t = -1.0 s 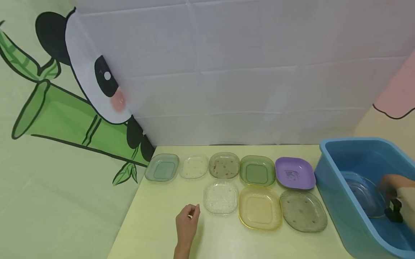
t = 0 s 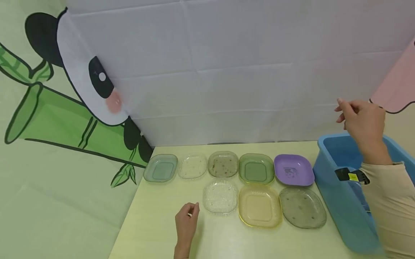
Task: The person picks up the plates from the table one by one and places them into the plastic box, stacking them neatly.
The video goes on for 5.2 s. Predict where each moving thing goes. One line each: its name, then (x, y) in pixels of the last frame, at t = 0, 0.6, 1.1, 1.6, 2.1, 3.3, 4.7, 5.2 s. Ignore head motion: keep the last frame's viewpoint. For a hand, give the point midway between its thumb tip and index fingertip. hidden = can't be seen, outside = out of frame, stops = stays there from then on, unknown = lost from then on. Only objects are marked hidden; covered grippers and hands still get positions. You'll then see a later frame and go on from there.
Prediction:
right hand: (330, 107) (316, 109) (290, 136) (286, 158) (286, 172) (286, 186) (286, 191) (288, 191)

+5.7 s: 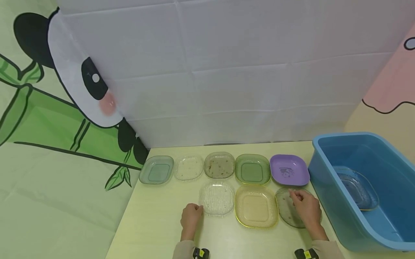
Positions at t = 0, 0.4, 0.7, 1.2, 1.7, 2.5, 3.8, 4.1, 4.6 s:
clear textured plate: (217, 198) (213, 200) (211, 200) (211, 196) (216, 188) (231, 186) (252, 190) stops
left hand: (196, 210) (193, 213) (191, 213) (192, 209) (196, 200) (210, 199) (230, 201) stops
right hand: (284, 193) (285, 193) (285, 194) (284, 194) (284, 195) (284, 195) (265, 199) stops

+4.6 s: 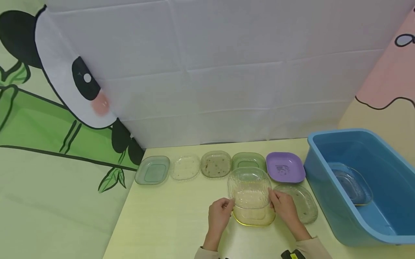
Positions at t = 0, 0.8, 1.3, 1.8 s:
clear textured plate: (250, 188) (262, 172) (262, 158) (280, 133)
left hand: (228, 201) (219, 202) stops
right hand: (263, 195) (276, 181) (279, 166) (297, 143)

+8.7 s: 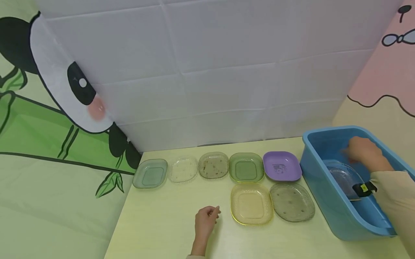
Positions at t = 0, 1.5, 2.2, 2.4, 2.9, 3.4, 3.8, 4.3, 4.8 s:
left hand: (214, 209) (217, 209) (218, 210) (217, 205) (217, 199) (222, 197) (224, 201) (227, 206) (228, 208)
right hand: (335, 155) (267, 157) (275, 180) (278, 183) (281, 192) (282, 194) (284, 195) (284, 197) (285, 198)

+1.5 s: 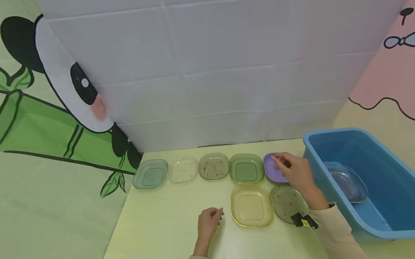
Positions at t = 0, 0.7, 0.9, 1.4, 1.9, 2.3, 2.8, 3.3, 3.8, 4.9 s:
left hand: (217, 211) (218, 211) (217, 206) (217, 200) (222, 198) (224, 202) (227, 207) (228, 209) (228, 209) (223, 204)
right hand: (267, 159) (276, 182) (278, 184) (281, 194) (282, 196) (284, 197) (284, 199) stops

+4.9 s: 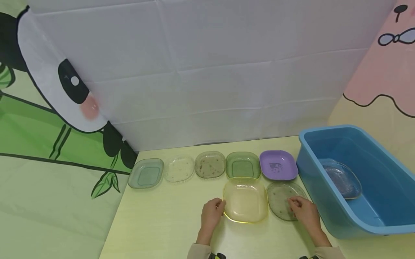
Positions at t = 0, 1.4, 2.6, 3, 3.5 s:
yellow translucent plate: (245, 200) (242, 179) (249, 183) (258, 166) (273, 140)
left hand: (219, 203) (215, 185) (218, 193) (215, 198) (214, 199)
right hand: (281, 199) (269, 192) (265, 191) (274, 176) (295, 155)

